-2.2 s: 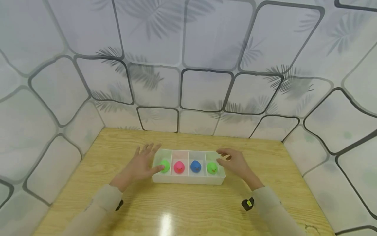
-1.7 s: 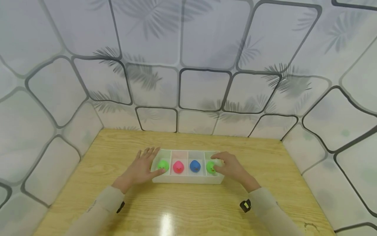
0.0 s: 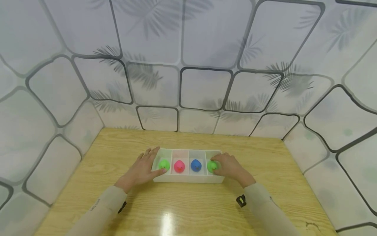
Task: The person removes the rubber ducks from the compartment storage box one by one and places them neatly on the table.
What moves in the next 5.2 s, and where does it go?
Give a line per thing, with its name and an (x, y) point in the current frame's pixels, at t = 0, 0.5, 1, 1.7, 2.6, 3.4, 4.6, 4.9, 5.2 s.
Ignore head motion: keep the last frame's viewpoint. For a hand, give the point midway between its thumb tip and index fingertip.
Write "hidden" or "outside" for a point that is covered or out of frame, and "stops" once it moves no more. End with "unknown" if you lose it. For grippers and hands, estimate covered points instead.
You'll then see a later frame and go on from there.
green rubber duck: (212, 167) (212, 167) (213, 166) (214, 163) (221, 156) (230, 152) (233, 155) stops
right hand: (212, 166) (212, 167) (212, 166) (213, 166) (219, 156) (229, 152) (233, 154) stops

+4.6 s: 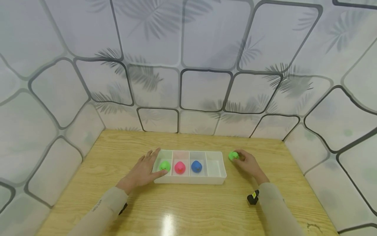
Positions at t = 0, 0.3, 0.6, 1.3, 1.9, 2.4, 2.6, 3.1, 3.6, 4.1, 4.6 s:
right hand: (233, 155) (233, 155) (232, 154) (233, 154) (233, 153) (229, 149) (224, 148) (211, 153) (204, 160) (199, 164) (197, 165)

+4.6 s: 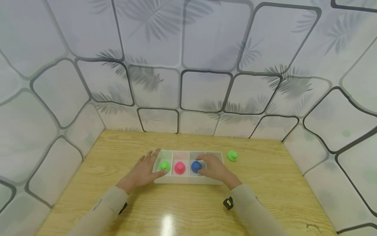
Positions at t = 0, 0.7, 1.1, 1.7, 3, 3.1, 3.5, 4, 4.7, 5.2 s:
blue rubber duck: (196, 167) (196, 167) (196, 166) (197, 167) (204, 158) (206, 157) (214, 155) (223, 153) (236, 152) (241, 152)
right hand: (197, 166) (195, 167) (195, 166) (195, 169) (202, 159) (204, 158) (211, 156) (221, 153) (235, 151) (240, 151)

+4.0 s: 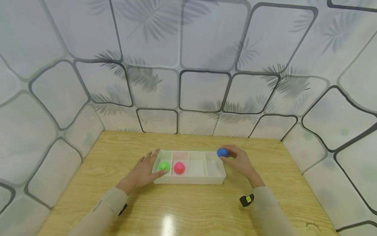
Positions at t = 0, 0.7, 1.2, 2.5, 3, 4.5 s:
blue rubber duck: (223, 153) (235, 151) (240, 152) (243, 155) (243, 155) hidden
right hand: (220, 153) (234, 151) (239, 151) (244, 154) (243, 154) (226, 146)

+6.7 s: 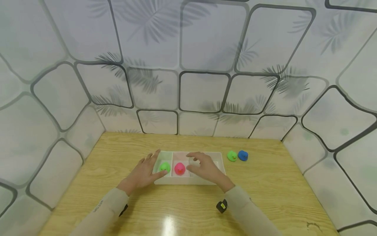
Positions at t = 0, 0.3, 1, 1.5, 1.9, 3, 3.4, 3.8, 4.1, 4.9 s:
pink rubber duck: (180, 168) (180, 168) (180, 168) (180, 168) (180, 169) (179, 168) (180, 168) (181, 167) (181, 164) (189, 156)
right hand: (187, 161) (185, 163) (182, 165) (180, 166) (179, 167) (178, 169) (178, 169) (179, 167) (179, 165) (186, 158)

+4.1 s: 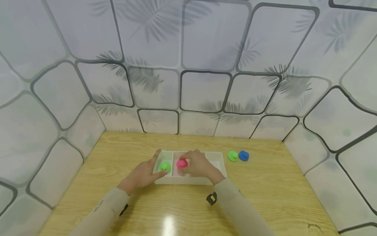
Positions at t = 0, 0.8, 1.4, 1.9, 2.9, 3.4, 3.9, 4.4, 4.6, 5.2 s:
pink rubber duck: (182, 164) (190, 156) (196, 154) (206, 153) (228, 150) (237, 150) (244, 150) (250, 151) (253, 151) (255, 154)
right hand: (180, 165) (187, 157) (193, 156) (204, 154) (227, 151) (234, 150) (242, 149) (250, 150) (252, 150) (255, 152)

